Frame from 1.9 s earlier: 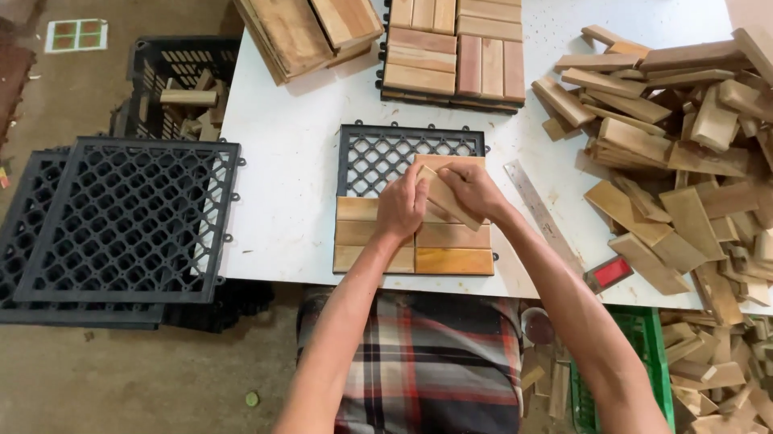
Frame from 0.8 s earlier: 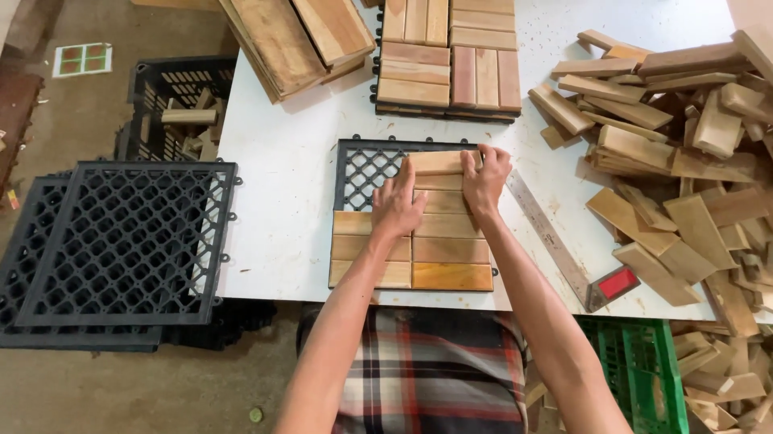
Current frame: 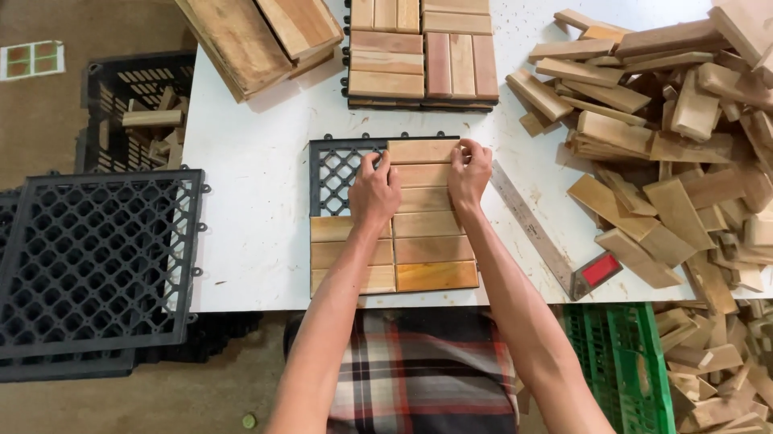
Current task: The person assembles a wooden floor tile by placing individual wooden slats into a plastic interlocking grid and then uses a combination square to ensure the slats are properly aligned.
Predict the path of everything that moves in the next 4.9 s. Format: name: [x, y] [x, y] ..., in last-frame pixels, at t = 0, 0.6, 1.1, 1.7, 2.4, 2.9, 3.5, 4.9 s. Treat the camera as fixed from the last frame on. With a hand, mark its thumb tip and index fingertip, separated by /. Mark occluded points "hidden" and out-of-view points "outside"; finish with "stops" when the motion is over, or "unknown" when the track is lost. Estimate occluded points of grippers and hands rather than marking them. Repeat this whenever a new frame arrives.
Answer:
golden tan wooden slat: [598, 199] [598, 199] [601, 200] [466, 234] [374, 241] [368, 236] [331, 212] [350, 215]
left hand: [394, 171]/[387, 154] [398, 173]/[393, 157] [401, 175]/[402, 163] [442, 222]/[438, 205] [340, 226]/[350, 215] [317, 213]/[341, 210] [351, 230]/[339, 217] [322, 226]/[311, 206]
right hand: [457, 151]/[462, 141] [472, 159]/[463, 145] [594, 218]/[612, 189] [475, 214]/[467, 229] [394, 248]/[408, 206] [393, 243]/[412, 201] [361, 247]/[363, 209] [436, 250]/[434, 220]

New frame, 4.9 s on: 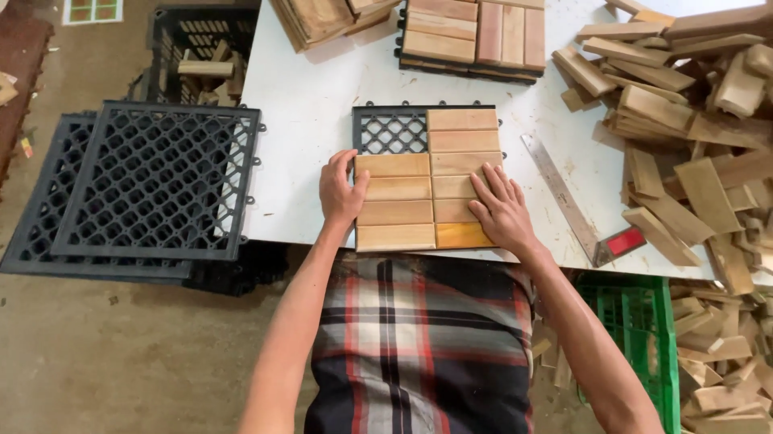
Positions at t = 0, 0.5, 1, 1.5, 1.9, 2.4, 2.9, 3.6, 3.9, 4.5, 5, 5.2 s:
light beige wooden slat: [661, 236] [661, 236] [661, 236] [636, 217] [515, 210] [464, 214] [440, 214] [296, 177] hidden hidden hidden hidden
pinkish brown wooden slat: [676, 218] [676, 218] [676, 218] [676, 218] [676, 218] [676, 218] [676, 218] [676, 218] [676, 218] [603, 209] [544, 193] [477, 211]
left hand: [367, 172]/[357, 154] [433, 192]/[427, 165] [422, 194]/[416, 162] [426, 193]/[416, 164] [452, 213]/[448, 195] [426, 191]/[435, 186] [426, 196]/[413, 182] [291, 171]/[284, 168] [282, 162]/[270, 156] [463, 229]/[462, 216] [503, 224]/[493, 199] [462, 183]/[467, 195]
right hand: [471, 204]/[471, 177] [469, 205]/[472, 177] [562, 193]/[600, 172] [639, 225]/[676, 225] [553, 213]/[540, 210] [510, 211]/[497, 206] [466, 233]/[464, 214] [311, 185]/[307, 169] [288, 172]/[282, 149] [587, 205]/[631, 199] [539, 221]/[566, 189] [486, 229]/[487, 209]

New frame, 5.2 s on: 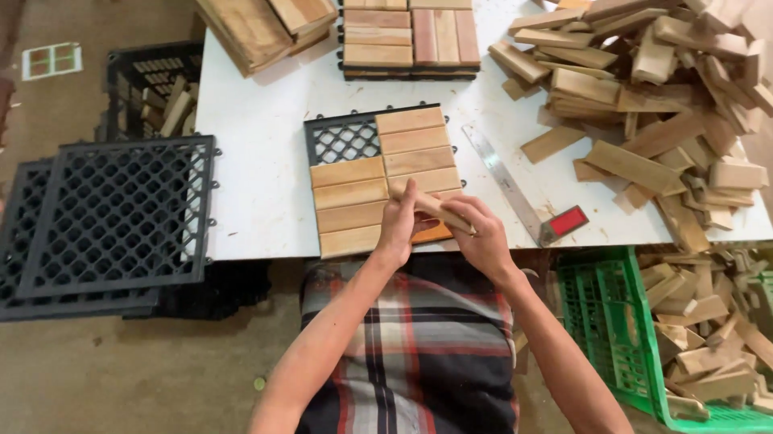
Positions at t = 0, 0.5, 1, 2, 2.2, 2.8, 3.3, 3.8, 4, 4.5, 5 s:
pinkish brown wooden slat: [431, 206] [390, 205] [372, 175] [344, 150] stops
olive tan wooden slat: [634, 168] [634, 168] [634, 168] [634, 168] [634, 168] [652, 174] [465, 172] [421, 188] [390, 190] [384, 183] [369, 151]
left hand: [413, 181]/[424, 192] [329, 180]/[385, 179] [343, 166]/[335, 162] [367, 175]/[369, 145] [370, 174]/[359, 147] [367, 182]/[352, 153] [386, 191]/[385, 173] [374, 186]/[394, 188] [350, 186]/[368, 183] [346, 182]/[363, 181] [332, 160]/[342, 166]
right hand: [444, 222]/[439, 203] [410, 229]/[412, 197] [400, 184]/[410, 167] [374, 154]/[370, 140] [380, 157]/[379, 137] [591, 158]/[609, 131] [464, 196]/[480, 172] [381, 246]/[382, 200] [449, 199]/[464, 171] [429, 189]/[439, 157] [396, 148]/[408, 133]

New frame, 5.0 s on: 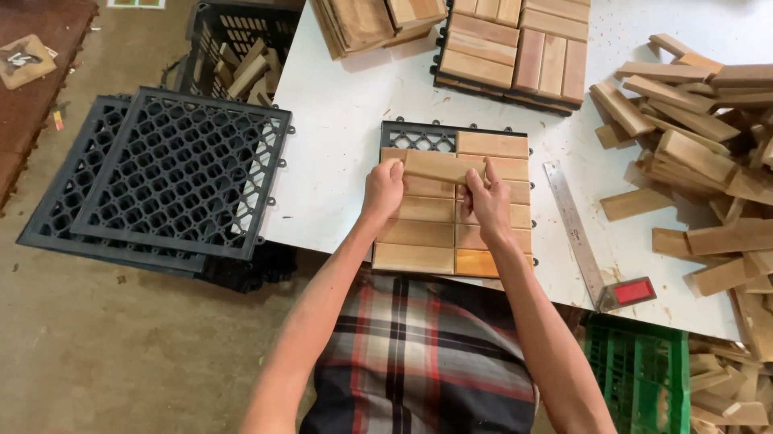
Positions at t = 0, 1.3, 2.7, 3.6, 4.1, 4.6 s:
olive tan wooden slat: [443, 168] [414, 141] [422, 147] stops
left hand: [399, 165]/[406, 172] [409, 166]/[391, 132] [428, 246]/[412, 204] [425, 242]/[415, 202] [453, 200]/[457, 173] [449, 201]/[440, 177]
right hand: [472, 171]/[486, 157] [425, 171]/[426, 148] [488, 251]/[507, 219] [483, 241]/[507, 216] [454, 191]/[459, 163] [453, 191]/[463, 161]

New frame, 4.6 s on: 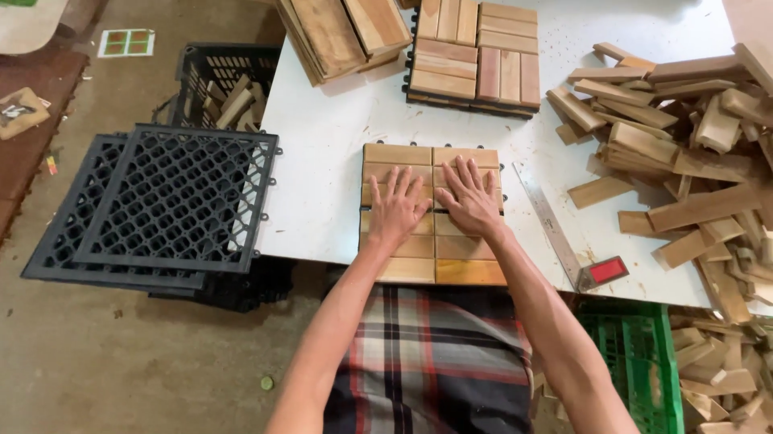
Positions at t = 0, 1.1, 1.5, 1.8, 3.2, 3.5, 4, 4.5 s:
tan wooden slat: [457, 225] [468, 216] [463, 244] [468, 243] [441, 248] [451, 237] [487, 237] [515, 245]
left hand: [431, 202]/[421, 181] [460, 291]/[447, 256] [460, 290]/[439, 261] [460, 290]/[438, 258] [449, 253]/[433, 236] [455, 235]/[447, 218] [471, 236]/[465, 229] [442, 260]/[450, 245]
right hand: [434, 192]/[440, 165] [474, 227]/[478, 211] [476, 268]/[479, 233] [478, 266]/[477, 240] [442, 305]/[463, 233] [438, 280]/[464, 225] [454, 269]/[486, 231] [498, 264]/[531, 234]

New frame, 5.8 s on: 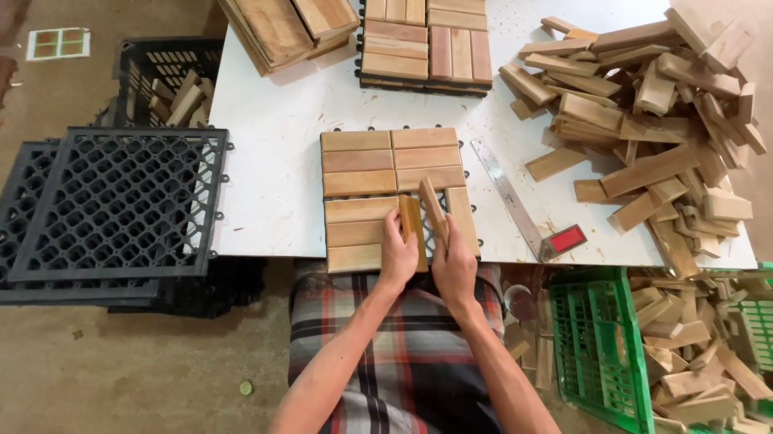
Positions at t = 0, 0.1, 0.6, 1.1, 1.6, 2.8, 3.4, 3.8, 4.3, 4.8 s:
black plastic grid tile base with slats: [397, 198] [397, 198] [397, 198] [397, 198] [397, 198] [403, 199] [404, 196] [411, 191] [410, 191] [373, 198]
dusty pink wooden slat: [435, 211] [439, 204] [432, 212] [411, 225] stops
orange wooden slat: [411, 227] [409, 221] [404, 220] [386, 224] [387, 218] stops
left hand: [415, 230]/[398, 208] [412, 229]/[396, 205] [408, 239]/[398, 207] [406, 237]/[408, 218] [417, 252]/[407, 225] [414, 282]/[408, 220] [385, 271]/[393, 212] [399, 260]/[382, 222] [444, 267]/[436, 229] [380, 225]/[369, 225]
right hand: [439, 240]/[446, 218] [450, 238]/[447, 215] [433, 236]/[436, 232] [420, 262]/[422, 242] [452, 235]/[467, 211] [426, 206]/[429, 203] [459, 230]/[459, 218] [470, 204]/[484, 186] [481, 208]/[495, 195] [428, 265]/[426, 260]

